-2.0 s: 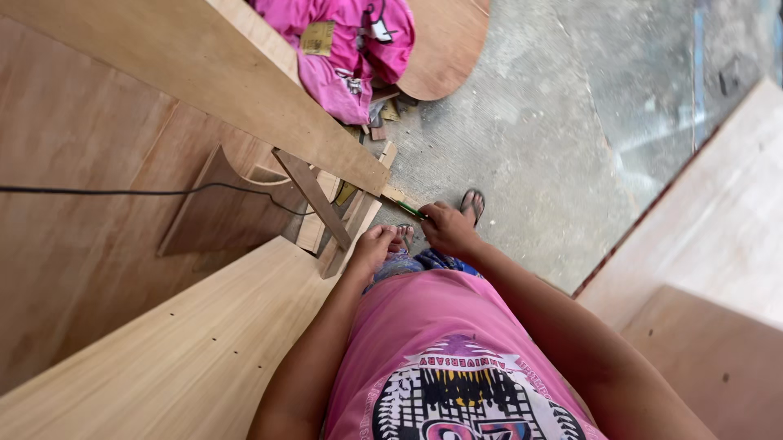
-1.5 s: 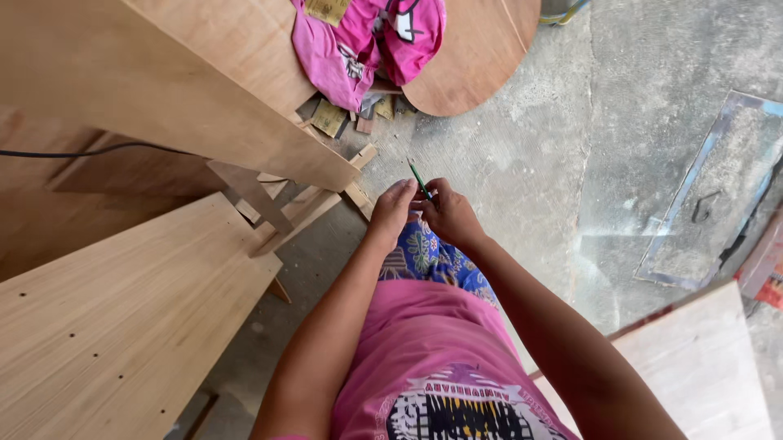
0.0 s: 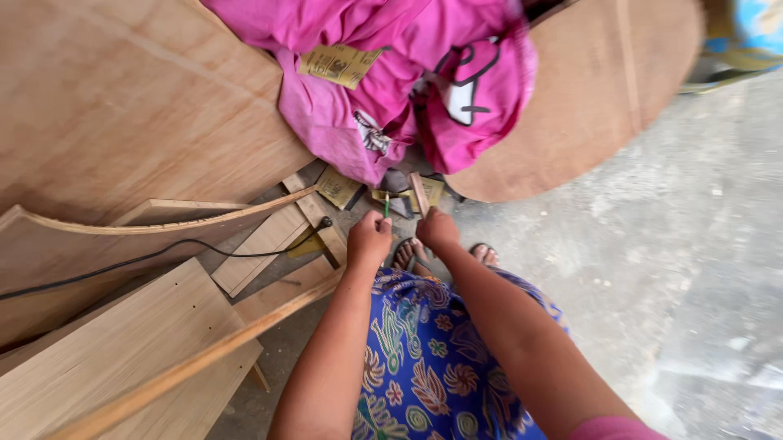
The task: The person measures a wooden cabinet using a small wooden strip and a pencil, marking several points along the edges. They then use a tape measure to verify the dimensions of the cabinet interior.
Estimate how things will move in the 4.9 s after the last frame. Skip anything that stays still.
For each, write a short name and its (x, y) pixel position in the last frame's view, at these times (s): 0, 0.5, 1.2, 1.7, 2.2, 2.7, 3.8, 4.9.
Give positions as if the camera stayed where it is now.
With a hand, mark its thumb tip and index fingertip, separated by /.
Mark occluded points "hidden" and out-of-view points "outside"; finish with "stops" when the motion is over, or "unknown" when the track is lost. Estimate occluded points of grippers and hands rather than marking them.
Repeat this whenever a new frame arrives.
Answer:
green pencil: (387, 210) (362, 319) hidden hidden outside outside outside outside
small wooden strip: (420, 194) outside hidden hidden outside outside outside outside
left hand: (388, 221)/(385, 220) outside unknown
right hand: (422, 221)/(430, 222) outside unknown

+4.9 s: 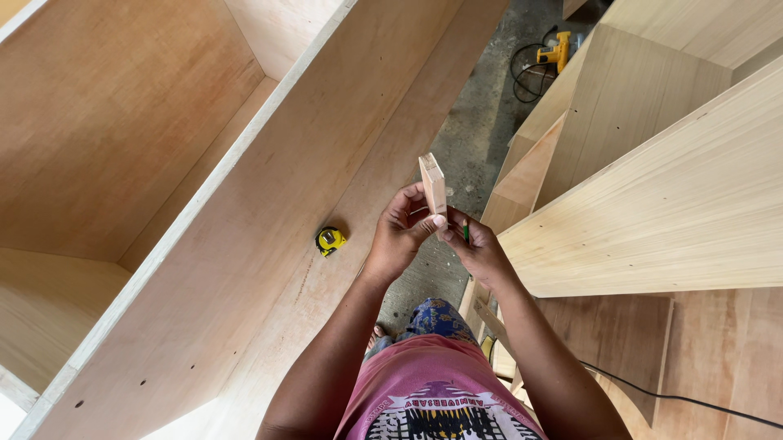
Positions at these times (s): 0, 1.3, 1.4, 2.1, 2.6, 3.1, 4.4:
green pencil: (466, 232) (457, 243) (456, 245) (534, 242) (563, 238) (548, 217) outside
small wooden strip: (433, 188) (418, 201) (418, 203) (483, 208) (486, 208) (460, 193) outside
left hand: (447, 219)/(433, 186) (387, 145)/(416, 148) (387, 146)/(416, 151) (444, 159)/(462, 157) (420, 182)/(435, 171) (397, 183)/(414, 175) outside
right hand: (442, 231)/(441, 204) (427, 253)/(435, 234) (426, 256)/(437, 235) (499, 257)/(511, 226) (524, 235)/(545, 205) (494, 212)/(520, 170) outside

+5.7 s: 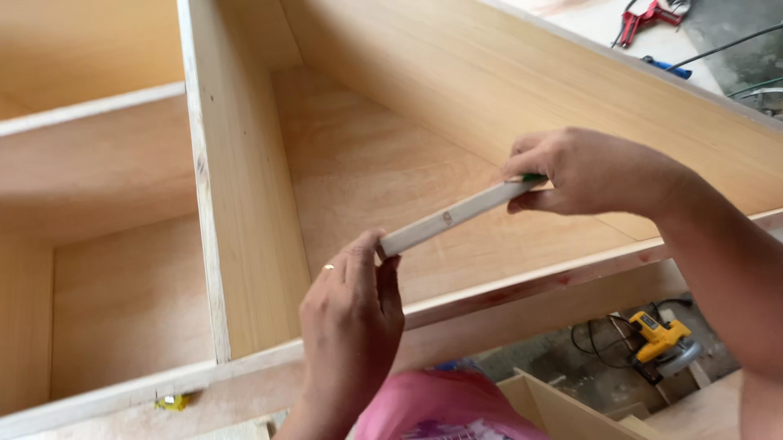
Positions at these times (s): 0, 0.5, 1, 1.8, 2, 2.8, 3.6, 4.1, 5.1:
green pencil: (532, 178) (585, 138) (577, 6) (559, 33) (561, 22) outside (752, 85) (716, 72) (713, 73)
small wooden strip: (450, 216) (516, 176) (530, 39) (500, 50) (503, 43) outside (699, 49) (727, 31) (665, 164)
left hand: (389, 259)/(381, 234) (467, 220)/(458, 176) (483, 68)/(478, 54) (451, 89)/(444, 65) (461, 74)/(447, 58) (498, 16)/(492, 7) (657, 91)/(638, 84) (724, 84)/(703, 97) (697, 213)/(670, 223)
right hand: (513, 213)/(501, 199) (575, 169)/(564, 165) (569, 44)/(563, 27) (537, 46)/(541, 30) (542, 43)/(543, 25) (553, 11)/outside (727, 105)/(721, 30) (696, 83)/(676, 97) (702, 95)/(660, 69)

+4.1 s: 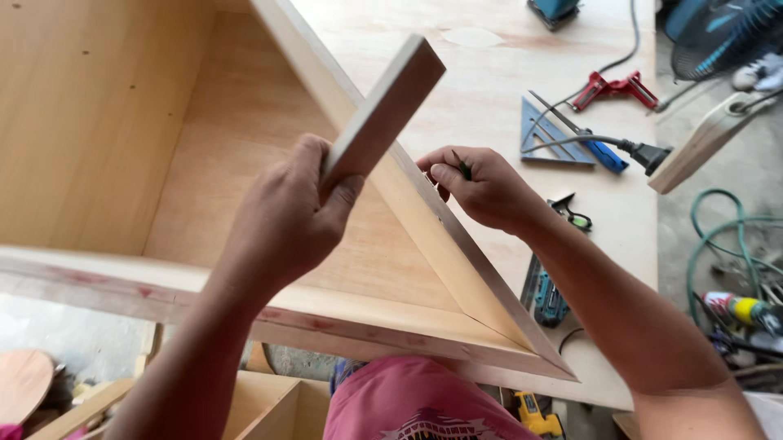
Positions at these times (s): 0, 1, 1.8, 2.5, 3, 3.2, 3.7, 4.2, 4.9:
green pencil: (464, 167) (427, 164) (385, 150) (277, 136) (257, 264) (228, 331) (216, 354) (262, 107) (211, 173)
small wooden strip: (379, 119) (138, 229) outside outside outside outside outside (183, 120) (159, 123)
pointed wooden cabinet: (196, 165) (196, 165) (167, 191) (204, 187) (213, 223) (171, 262) (140, 250) (72, 209) (72, 209)
left hand: (355, 177)/(326, 182) (187, 296)/(172, 294) (34, 276)/(34, 282) outside outside outside outside (143, 158)/(146, 134) (132, 93)/(152, 101)
right hand: (434, 170)/(413, 177) (389, 184)/(385, 138) (352, 179)/(343, 127) (255, 175)/(235, 120) (237, 296)/(226, 234) (201, 363)/(194, 303) (163, 421)/(169, 341) (212, 127)/(221, 36) (155, 168)/(165, 127)

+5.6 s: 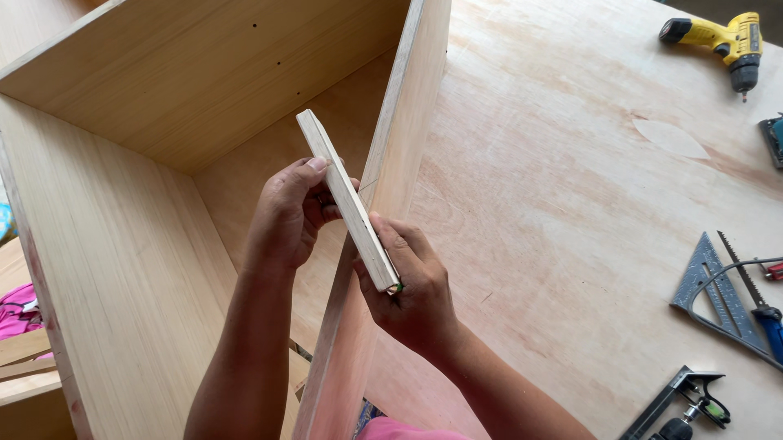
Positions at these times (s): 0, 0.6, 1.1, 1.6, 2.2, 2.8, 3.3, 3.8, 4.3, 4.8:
green pencil: (396, 290) (402, 280) (398, 283) (399, 285) (399, 285) (399, 284) (401, 285) (401, 285) (414, 292) (408, 293)
left hand: (323, 160)/(340, 165) (317, 159)/(334, 164) (315, 158)/(334, 161) (316, 160)/(334, 161) (319, 159)/(332, 157) (327, 162)/(321, 134) (329, 160)/(320, 132) stops
right hand: (358, 258)/(369, 215) (359, 252)/(367, 206) (362, 250)/(370, 203) (365, 251)/(372, 206) (362, 250)/(372, 213) (365, 248)/(372, 212) (367, 248)/(372, 210) (367, 249)/(374, 209) (363, 266)/(387, 219) (377, 258)/(384, 222)

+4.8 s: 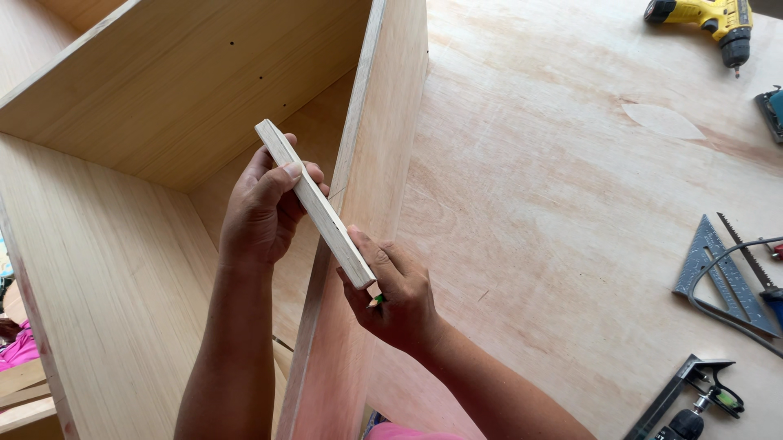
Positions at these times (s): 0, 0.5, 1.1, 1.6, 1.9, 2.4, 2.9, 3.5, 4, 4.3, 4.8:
green pencil: (377, 299) (379, 302) (378, 302) (380, 301) (380, 300) (405, 296) (370, 342) (359, 389) (362, 380) (367, 372) (330, 335)
small wooden strip: (314, 204) (317, 206) (316, 207) (318, 207) (319, 206) (318, 198) (320, 192) stops
left hand: (296, 171)/(291, 140) (298, 170)/(292, 143) (295, 169)/(291, 142) (298, 171)/(292, 143) (299, 170)/(292, 144) (294, 165)/(293, 142) (298, 157)/(295, 149) stops
right hand: (346, 265)/(346, 230) (351, 270)/(349, 236) (349, 269)/(348, 233) (353, 270)/(351, 236) (352, 269)/(350, 235) (408, 316)/(397, 247) (388, 371)/(355, 371) (337, 426)/(336, 378) (337, 415)/(339, 349) (354, 357)/(345, 338) (321, 335)/(311, 310)

